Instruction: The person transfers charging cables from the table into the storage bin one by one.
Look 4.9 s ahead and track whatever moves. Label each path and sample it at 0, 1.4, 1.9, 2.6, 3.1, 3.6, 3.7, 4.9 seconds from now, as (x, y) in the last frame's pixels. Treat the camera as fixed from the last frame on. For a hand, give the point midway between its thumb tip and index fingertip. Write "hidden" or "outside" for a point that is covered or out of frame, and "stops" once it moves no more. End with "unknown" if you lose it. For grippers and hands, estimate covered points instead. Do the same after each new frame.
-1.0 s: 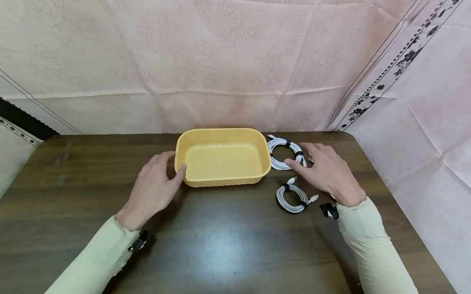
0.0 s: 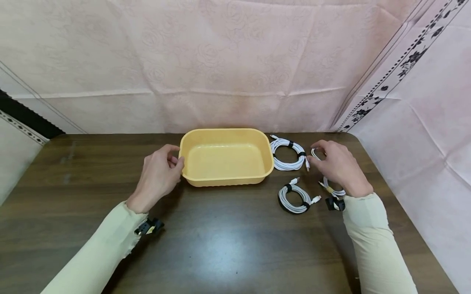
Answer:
right hand: (307, 152) (320, 155) (320, 158) (320, 160) (318, 161) (319, 162) (319, 162) (321, 159)

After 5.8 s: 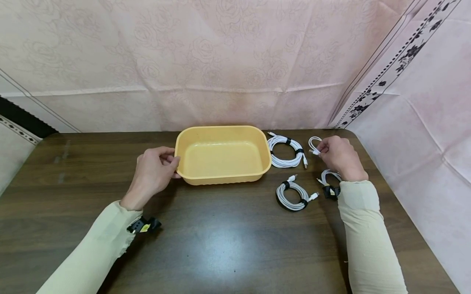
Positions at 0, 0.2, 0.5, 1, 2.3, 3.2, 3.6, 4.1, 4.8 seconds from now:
short white looped charging cable: (316, 145) (316, 145) (315, 144) (315, 142) (310, 141) (306, 139) (304, 138) (302, 138) (300, 137)
right hand: (318, 153) (317, 153) (317, 152) (316, 150) (312, 149) (308, 147) (306, 146) stops

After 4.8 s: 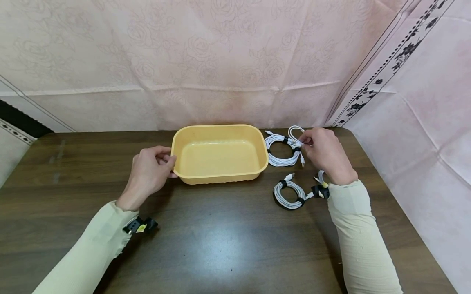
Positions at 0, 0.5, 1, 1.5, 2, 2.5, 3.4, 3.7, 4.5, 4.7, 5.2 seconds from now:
short white looped charging cable: (297, 136) (295, 135) (293, 135) (291, 135) (289, 135) (286, 134) (280, 134) (278, 136) (276, 135) stops
right hand: (300, 144) (298, 142) (296, 143) (293, 143) (292, 143) (289, 143) (285, 143) (283, 144) (281, 143) stops

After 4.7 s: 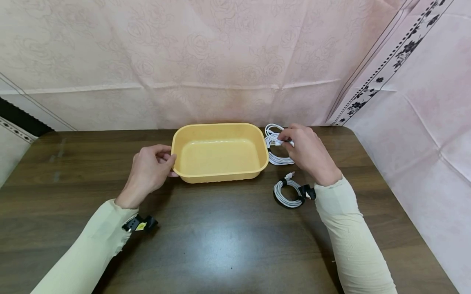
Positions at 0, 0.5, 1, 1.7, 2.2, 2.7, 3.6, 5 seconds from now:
short white looped charging cable: (274, 134) (273, 135) (271, 136) (267, 138) (262, 139) (258, 139) (253, 140) (246, 142)
right hand: (280, 142) (278, 143) (277, 143) (273, 146) (268, 147) (263, 147) (257, 146) (251, 148)

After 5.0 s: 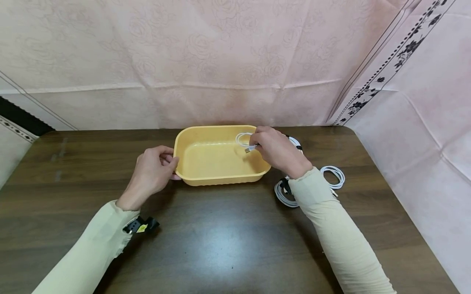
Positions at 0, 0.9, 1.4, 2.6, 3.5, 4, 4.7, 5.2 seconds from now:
short white looped charging cable: (247, 141) (244, 143) (243, 145) (242, 147) (242, 149) stops

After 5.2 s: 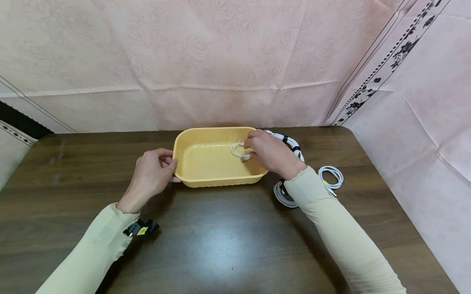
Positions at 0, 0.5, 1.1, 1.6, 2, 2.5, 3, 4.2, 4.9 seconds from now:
right hand: (247, 153) (250, 154) (255, 154) (259, 156) (264, 155) (267, 156) (273, 158) (285, 163) (291, 164)

